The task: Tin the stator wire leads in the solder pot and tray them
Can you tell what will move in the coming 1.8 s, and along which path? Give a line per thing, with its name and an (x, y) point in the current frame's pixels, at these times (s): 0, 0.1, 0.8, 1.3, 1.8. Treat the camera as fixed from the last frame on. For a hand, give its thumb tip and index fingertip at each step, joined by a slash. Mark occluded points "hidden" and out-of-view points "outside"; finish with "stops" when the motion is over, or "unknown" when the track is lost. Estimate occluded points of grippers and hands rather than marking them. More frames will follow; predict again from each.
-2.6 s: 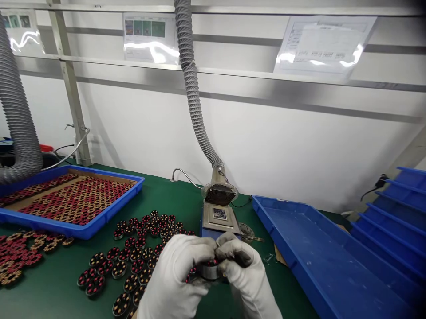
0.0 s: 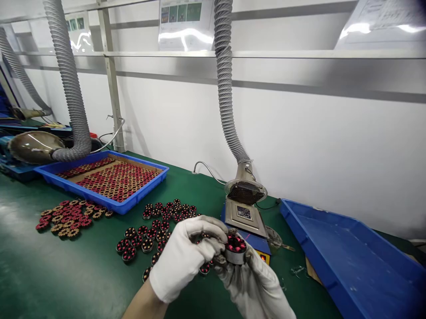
round stator with red windings: (235, 248) (234, 253) (232, 251) (235, 252) (230, 257)
left hand: (215, 249)/(228, 247) (218, 242)/(223, 242) (229, 256)/(232, 219) (223, 245)/(225, 224) (222, 239)/(225, 224)
right hand: (249, 253)/(239, 234) (250, 256)/(236, 235) (224, 259)/(243, 247) (227, 256)/(248, 255) (222, 260)/(238, 257)

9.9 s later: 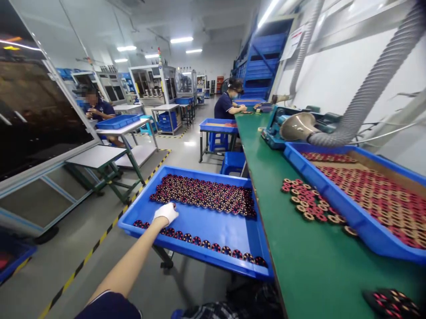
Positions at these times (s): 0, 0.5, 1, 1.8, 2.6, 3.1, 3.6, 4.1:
left hand: (183, 210)/(179, 207) (257, 248)/(258, 237) outside unknown

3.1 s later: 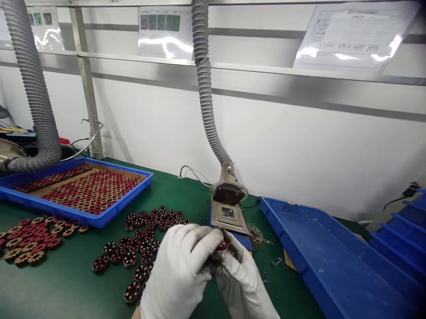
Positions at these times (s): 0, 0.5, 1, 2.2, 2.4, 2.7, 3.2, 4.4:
round stator with red windings: (221, 247) (218, 246) (209, 247) (210, 252) (216, 250) (203, 261) (205, 261) (222, 250)
left hand: (211, 253)/(220, 236) (196, 249)/(209, 233) (199, 244)/(209, 232) (196, 252)/(205, 241) (216, 271)/(217, 236) (193, 250)/(200, 248) (188, 254)/(199, 252) (188, 246)/(196, 255)
right hand: (222, 250)/(220, 229) (231, 250)/(218, 233) (217, 254)/(212, 233) (224, 250)/(208, 240) (231, 247)/(214, 237) (220, 258)/(205, 242) (220, 262)/(212, 238) (221, 262)/(230, 236)

